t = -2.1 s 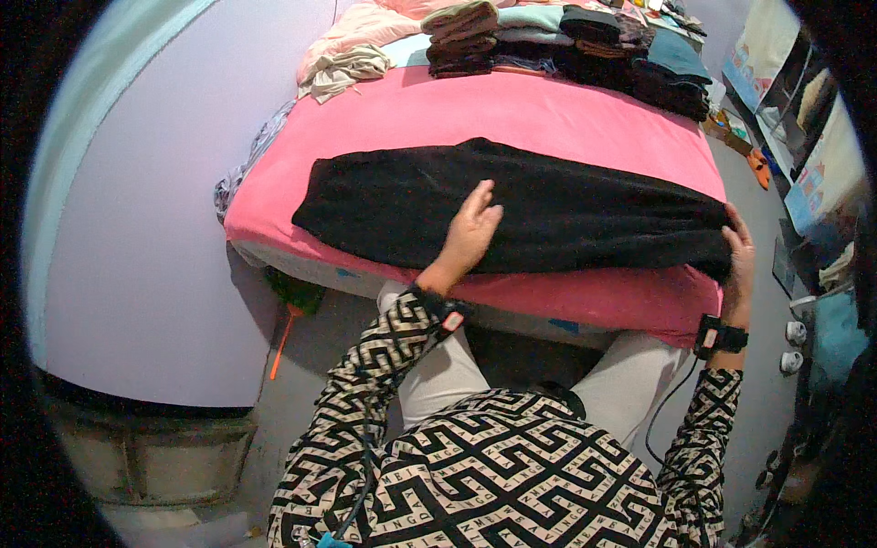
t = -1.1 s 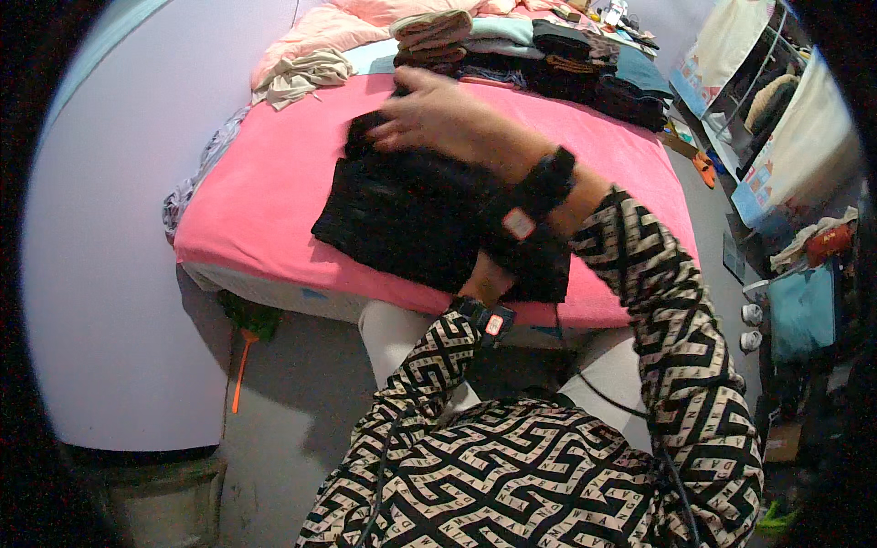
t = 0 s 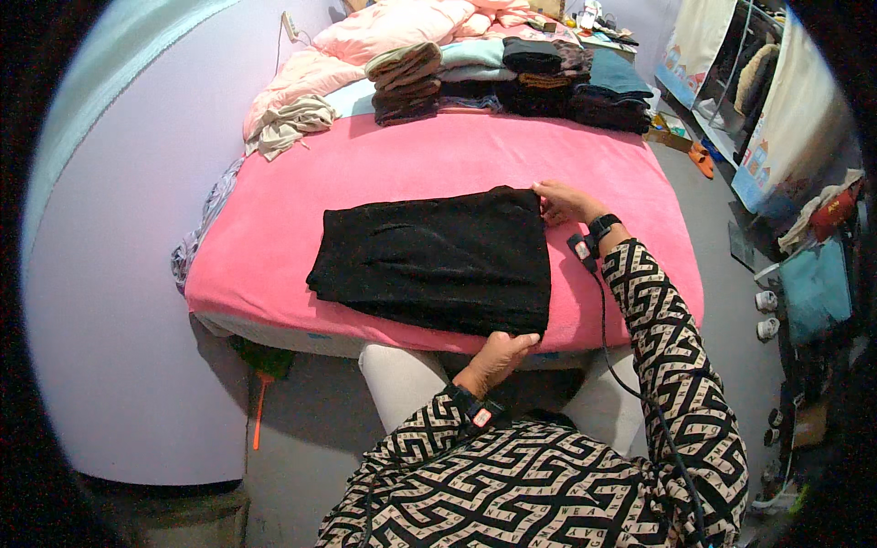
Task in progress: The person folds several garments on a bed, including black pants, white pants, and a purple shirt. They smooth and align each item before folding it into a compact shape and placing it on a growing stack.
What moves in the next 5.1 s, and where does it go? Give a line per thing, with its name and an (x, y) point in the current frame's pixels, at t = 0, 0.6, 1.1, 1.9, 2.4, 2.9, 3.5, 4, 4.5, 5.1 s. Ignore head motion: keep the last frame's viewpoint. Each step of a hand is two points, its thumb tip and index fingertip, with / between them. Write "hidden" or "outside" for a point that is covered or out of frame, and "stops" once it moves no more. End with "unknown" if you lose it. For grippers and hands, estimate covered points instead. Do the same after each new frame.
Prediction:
black pants: (436, 260) (438, 265) (432, 259) (433, 259) (432, 268) (460, 274) (475, 268) (511, 261) (507, 257) (504, 249)
left hand: (530, 335)/(537, 337) (529, 312)/(541, 301) (381, 267)/(399, 253) (349, 268)/(337, 243) (335, 258)/(335, 258) (362, 305)/(362, 294) (377, 255)/(385, 241) (489, 246)/(484, 220) (482, 263)/(482, 236) (487, 276)/(486, 238)
right hand: (533, 184)/(537, 198) (531, 198)/(533, 179) (488, 272)/(490, 238) (479, 275)/(481, 242) (523, 289)/(536, 256) (567, 264)/(568, 241) (442, 241)/(461, 221) (490, 284)/(469, 279) (493, 276)/(472, 267) (481, 333)/(471, 337)

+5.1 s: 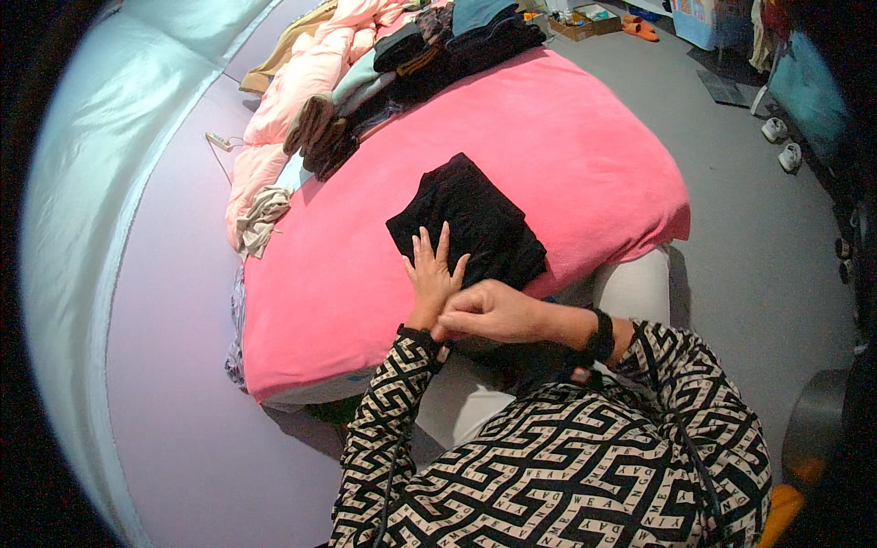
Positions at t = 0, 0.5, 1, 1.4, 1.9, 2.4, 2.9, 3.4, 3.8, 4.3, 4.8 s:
black pants: (467, 226) (467, 233) (469, 232) (462, 229) (469, 238) (463, 241) (470, 232) (472, 243) (483, 196) (374, 70) (368, 63)
left hand: (466, 258)/(445, 226) (483, 259)/(456, 221) (465, 247)/(464, 240) (504, 265)/(497, 257) (460, 266)/(438, 240) (448, 278)/(458, 268) (458, 272)/(467, 269) (454, 282)/(461, 272) (394, 186)/(408, 183) (395, 190)/(409, 181) (402, 187)/(416, 180)
right hand: (449, 320)/(449, 327) (512, 218)/(504, 223) (507, 247)/(507, 238) (494, 188)/(503, 165) (495, 240)/(486, 210) (501, 241)/(492, 214) (515, 299)/(504, 296) (499, 250)/(487, 259) (510, 122)/(483, 143) (353, 26)/(348, 40) (365, 52)/(363, 58)

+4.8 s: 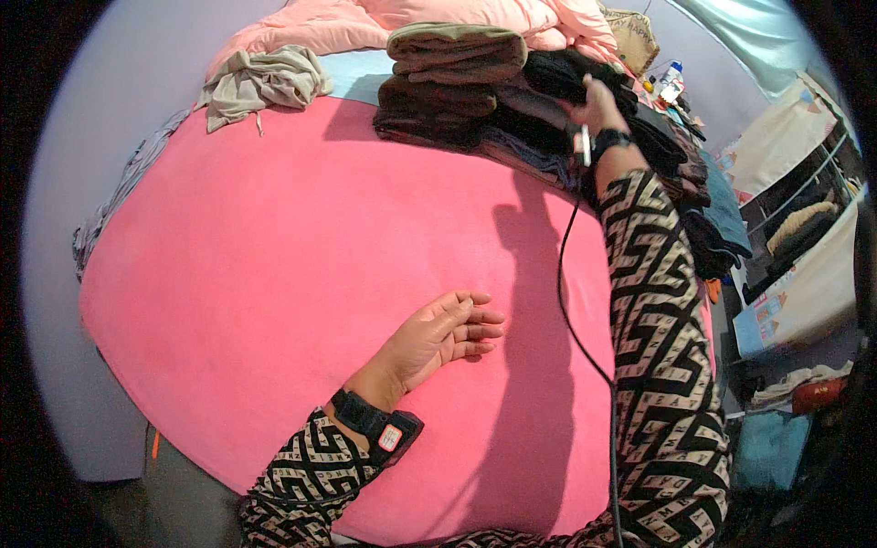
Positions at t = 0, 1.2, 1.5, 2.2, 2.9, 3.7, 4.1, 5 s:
black pants: (569, 75) (587, 90) stops
white drawstring pants: (266, 82) (266, 82) (266, 82) (266, 82) (266, 82) (266, 82) (326, 135) (309, 190)
left hand: (465, 298)/(487, 301) (440, 225)/(455, 226) (323, 127)/(333, 129) (312, 170)/(316, 169) (299, 159)/(299, 167) (313, 199)/(306, 170) (335, 186)/(329, 206) (176, 202)/(165, 187)
right hand: (586, 65)/(571, 64) (447, 258)/(443, 211) unknown

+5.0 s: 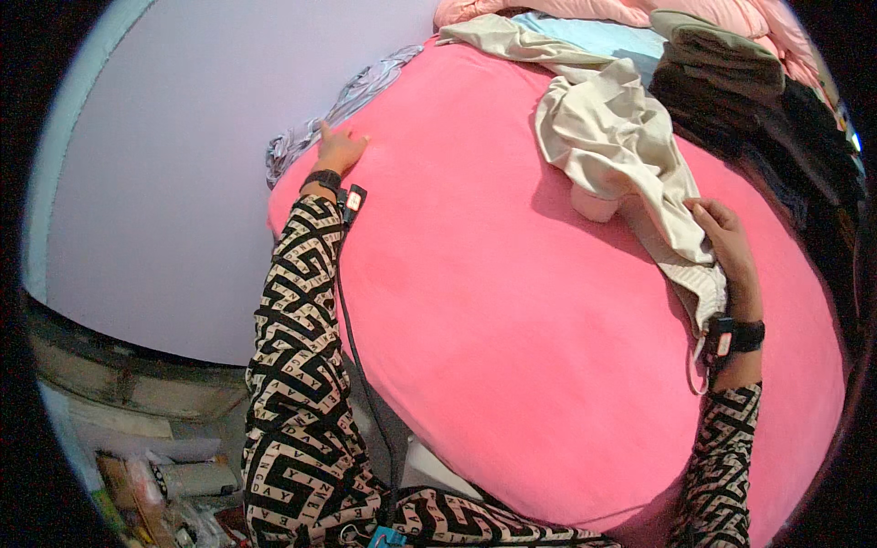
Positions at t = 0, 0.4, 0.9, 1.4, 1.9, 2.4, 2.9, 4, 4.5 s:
white drawstring pants: (610, 137) (610, 137) (610, 137) (610, 137) (610, 137) (660, 166) (709, 415) (728, 514) outside
purple patterned shirt: (336, 110) (319, 115) (315, 115) (443, 93) (577, 204) (559, 201) (347, 135) stops
left hand: (367, 140)/(350, 126) (319, 145)/(309, 135) (291, 149)/(294, 158) (327, 45)/(356, 44) (585, 232)/(587, 179) (532, 208)/(543, 185) (597, 185)/(593, 172) (612, 126)/(621, 111) unknown
right hand: (696, 209)/(686, 207) (710, 216)/(699, 214) (714, 217)/(703, 218) (736, 206)/(727, 209) (754, 208)/(735, 203) (705, 239)/(702, 243) (834, 390)/(837, 369) unknown

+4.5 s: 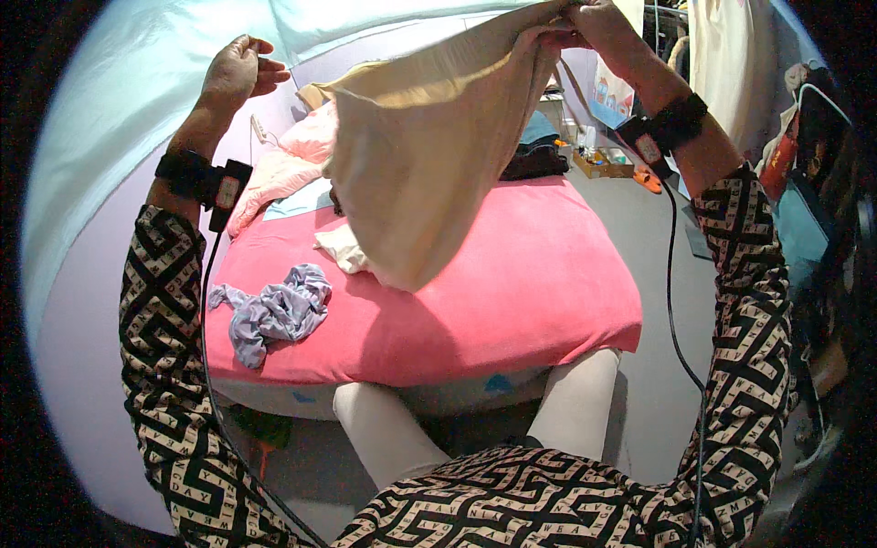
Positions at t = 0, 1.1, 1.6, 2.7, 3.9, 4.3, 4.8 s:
white drawstring pants: (418, 164) (526, 183) (492, 199) (500, 211) (535, 269) (573, 242) (489, 147)
left hand: (264, 45)/(278, 52) (505, 292)/(517, 251) (411, 204)/(402, 202) (373, 162)/(364, 161) (402, 297)/(402, 292) (522, 295)/(507, 263) (479, 15)/(488, 10)
right hand: (562, 9)/(548, 2) (516, 18)/(513, 12) (545, 33)/(535, 37) (567, 100)/(578, 95) (580, 223)/(573, 228) (569, 203)/(558, 208) (585, 235)/(571, 231)

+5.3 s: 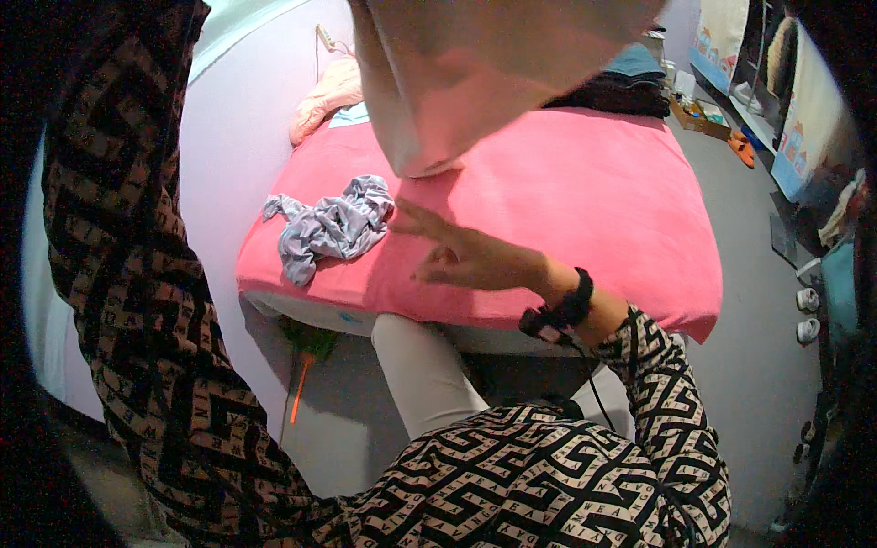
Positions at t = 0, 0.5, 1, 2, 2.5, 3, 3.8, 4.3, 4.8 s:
white drawstring pants: (466, 75) (448, 169) (528, 250) (534, 272) (535, 275) (544, 296) (533, 278) (547, 275) (544, 243)
purple patterned shirt: (333, 226) (333, 226) (333, 226) (333, 226) (333, 226) (296, 242) (307, 246) stops
right hand: (426, 278)/(405, 201) (588, 202)/(602, 156) (662, 263)/(669, 244) (708, 254)/(694, 248) (741, 267)/(723, 256) (751, 277)/(735, 268) (739, 268)/(726, 258) (734, 268)/(718, 260) (714, 290)/(712, 270)

